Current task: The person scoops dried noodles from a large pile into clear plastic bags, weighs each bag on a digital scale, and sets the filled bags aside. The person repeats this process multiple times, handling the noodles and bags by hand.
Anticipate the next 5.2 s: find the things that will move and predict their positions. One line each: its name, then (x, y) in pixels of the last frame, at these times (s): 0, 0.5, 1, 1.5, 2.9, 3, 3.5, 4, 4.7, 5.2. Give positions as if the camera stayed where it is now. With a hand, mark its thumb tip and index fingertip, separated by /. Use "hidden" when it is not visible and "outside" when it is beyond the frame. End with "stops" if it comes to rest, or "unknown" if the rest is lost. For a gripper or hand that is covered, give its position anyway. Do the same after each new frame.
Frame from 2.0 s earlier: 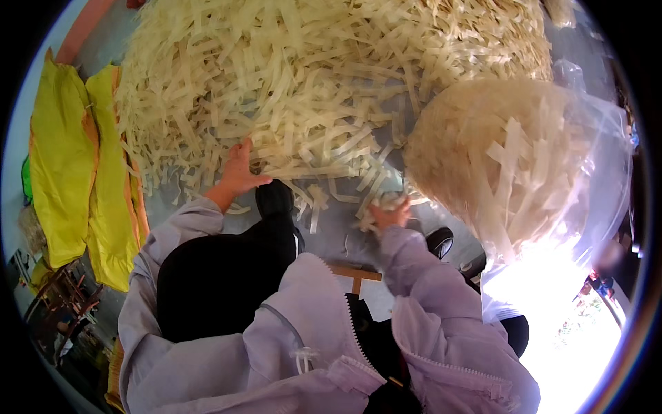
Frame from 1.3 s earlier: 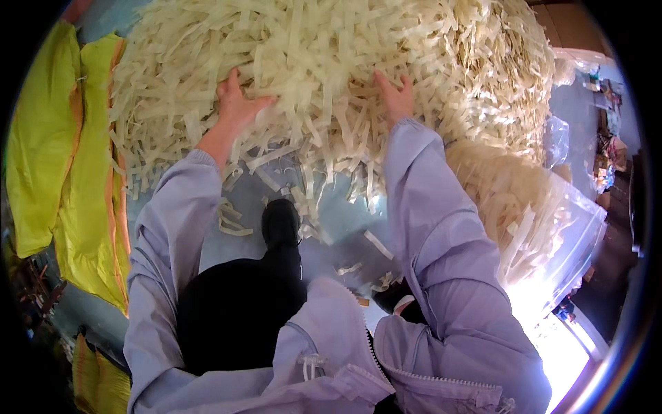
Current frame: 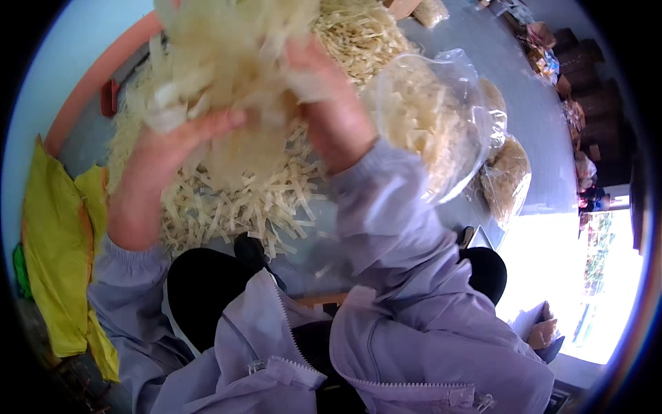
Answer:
large clear bag full of noodles: (426, 122) (426, 122) (436, 151) (463, 160) (500, 119) (537, 142) (569, 278) (546, 300) (538, 302) (548, 295)
large bunch of dried noodles: (233, 72) (442, 113) hidden hidden hidden hidden hidden hidden hidden hidden
left hand: (236, 117)/(231, 69) (421, 142)/(421, 105) (350, 121)/(341, 121) (387, 113)/(377, 102) outside (536, 2)/(529, 4) (597, 193)/(594, 197) (577, 233)/(572, 237) (553, 252)/(548, 241) (535, 262)/(536, 237)
right hand: (282, 40)/(267, 26) (479, 127)/(474, 109) (473, 141)/(476, 143) (487, 123)/(490, 110) (578, 158)/(568, 157) (594, 193)/(584, 194) (588, 293)/(588, 286) (562, 316)/(557, 315) (560, 308)/(552, 312) (564, 319)/(558, 320)

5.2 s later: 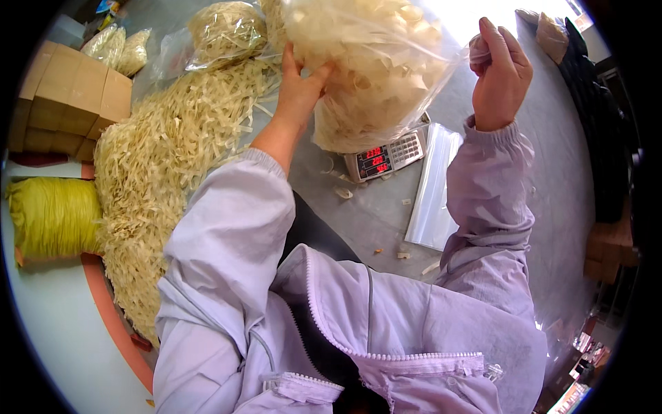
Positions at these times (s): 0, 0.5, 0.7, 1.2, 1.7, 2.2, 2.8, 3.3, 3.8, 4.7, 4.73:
large clear bag full of noodles: (370, 70) (384, 69) (356, 66) (383, 76) (370, 85) stops
stack of flat clear bags: (431, 188) (431, 188) (431, 188) (431, 188) (431, 188) (452, 189) (441, 221) (438, 232) (439, 217) stops
single clear zip bag: hidden hidden hidden hidden hidden (483, 193) (483, 193) (483, 193) (483, 193) (428, 249) (416, 243)
left hand: (329, 62)/(298, 46) (343, 67)/(317, 76) (319, 68)/(314, 78) (328, 67)/(321, 72) (277, 68)/(274, 73) (250, 78)/(252, 76) (242, 115)/(243, 104) (242, 114)/(244, 102) (251, 120)/(252, 108) (361, 210)/(352, 194) (360, 212)/(352, 201)
right hand: (487, 26)/(479, 43) (489, 69)/(484, 62) (411, 41)/(404, 38) (468, 69)/(459, 60) (425, 183)/(446, 181) (409, 220)/(415, 219) (413, 238)/(425, 237) (417, 233)/(417, 242) (450, 234)/(453, 238) (443, 235)/(441, 239) (435, 240)/(433, 245)

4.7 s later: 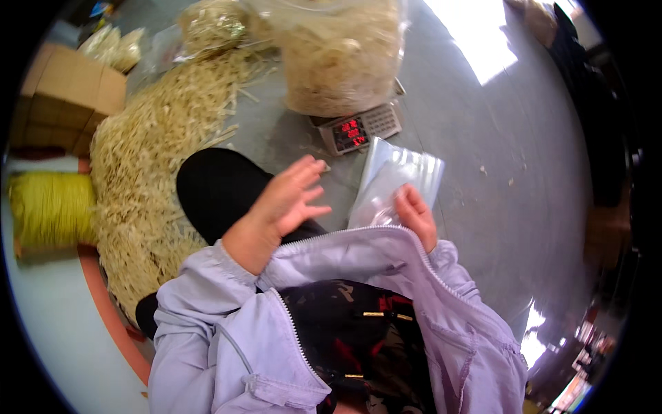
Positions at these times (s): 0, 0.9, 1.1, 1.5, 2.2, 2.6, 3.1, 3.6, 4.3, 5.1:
single clear zip bag: (381, 197) (127, 224) (102, 236) (135, 239) (166, 230) (169, 237) (167, 225) (173, 238) (156, 239) (166, 223)
left hand: (315, 161)/(315, 159) (102, 232)/(110, 231) (109, 231)/(116, 232) (126, 235)/(133, 231) (166, 225)/(175, 222) (170, 232)/(178, 230) (156, 233)/(162, 232) (155, 234)/(158, 233) (119, 274)/(120, 271) (200, 362)/(201, 349)
right hand: (403, 196)/(401, 201) (141, 227)/(126, 213) (142, 247)/(135, 226) (149, 233)/(154, 234) (174, 233)/(179, 228) (174, 231)/(184, 231) (176, 194)/(186, 192) (179, 222)/(187, 219) (170, 151)/(170, 152) (172, 194)/(173, 192)

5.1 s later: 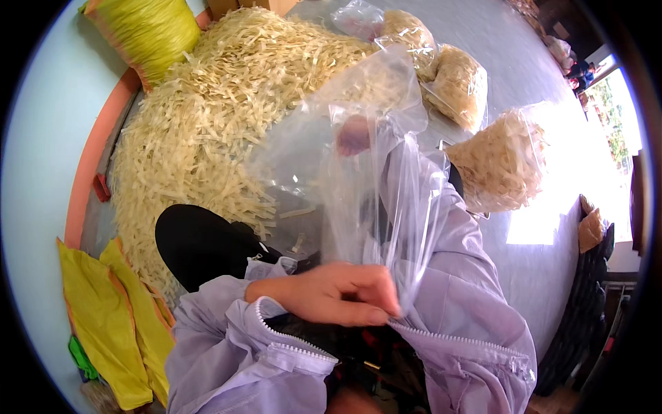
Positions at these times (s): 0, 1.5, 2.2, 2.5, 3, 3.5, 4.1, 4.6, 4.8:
single clear zip bag: (357, 166) (406, 103) (429, 149) (431, 146) (434, 142) (440, 136) (429, 134) (441, 144) (443, 145)
handful of dried noodles: hidden hidden hidden (527, 135) (560, 145) (537, 120) (482, 142) (434, 161) (436, 161)
left hand: (379, 321)/(390, 307) (384, 43)/(390, 34) (413, 117)/(414, 105) (420, 122)/(423, 107) (423, 115)/(421, 97) (423, 109)/(419, 85) (422, 108)/(421, 84) (431, 113)/(431, 90) (434, 115)/(434, 92)
right hand: (322, 135)/(317, 133) (416, 144)/(406, 135) (507, 160)/(512, 136) (506, 144)/(510, 134) (556, 144)/(560, 131) (532, 116)/(537, 101) (544, 135)/(543, 125) (514, 129)/(514, 125) (512, 126)/(511, 122)

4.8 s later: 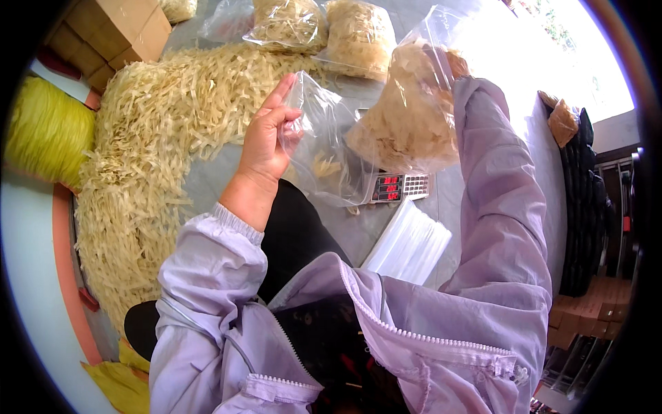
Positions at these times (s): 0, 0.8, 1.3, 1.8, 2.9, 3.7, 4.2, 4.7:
single clear zip bag: (329, 143) (323, 141) (324, 141) (313, 142) (319, 143) (318, 141) (319, 139) (305, 139)
handful of dried noodles: (434, 67) (484, 48) (554, 63) (316, 166) (322, 169) (316, 169) (319, 168) hidden
handful of dried noodles: hidden hidden hidden hidden (463, 84) (506, 79) (538, 71) (320, 129)
left hand: (296, 115)/(292, 80) (290, 115)/(288, 81) (285, 112)/(278, 79) (285, 110)/(279, 76) (287, 110)/(283, 77) (285, 110)/(281, 78) (285, 109)/(279, 78) (299, 121)/(303, 77)
right hand: (429, 60)/(428, 55) (479, 56)/(487, 47) (549, 68)/(552, 52) (326, 140)/(324, 126) (436, 99)/(437, 81) (505, 69)/(508, 56) (539, 67)/(533, 41) (327, 109)/(320, 110)

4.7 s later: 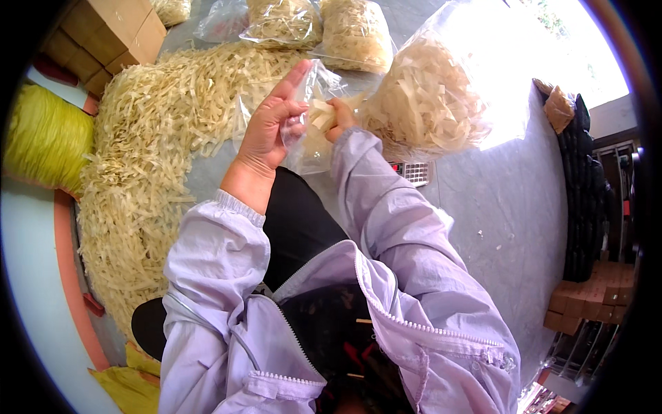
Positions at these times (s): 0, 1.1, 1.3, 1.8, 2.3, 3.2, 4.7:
single clear zip bag: (308, 122) (321, 127) (324, 126) (323, 125) (322, 126) (312, 128) (320, 131)
handful of dried noodles: (321, 119) (327, 141) (326, 144) (325, 141) (324, 143) hidden hidden
handful of dried noodles: hidden hidden hidden (453, 79) (511, 66) (307, 132) hidden
left hand: (303, 105)/(304, 65) (283, 101)/(278, 69) (288, 101)/(283, 69) (291, 102)/(287, 70) (292, 101)/(287, 71) (290, 101)/(284, 71) (289, 104)/(285, 77)
right hand: (326, 100)/(319, 101) (466, 63)/(471, 45) (455, 74)/(460, 58) (448, 71)/(452, 58) (510, 55)/(504, 51) (296, 126)/(292, 113) (421, 71)/(427, 63)

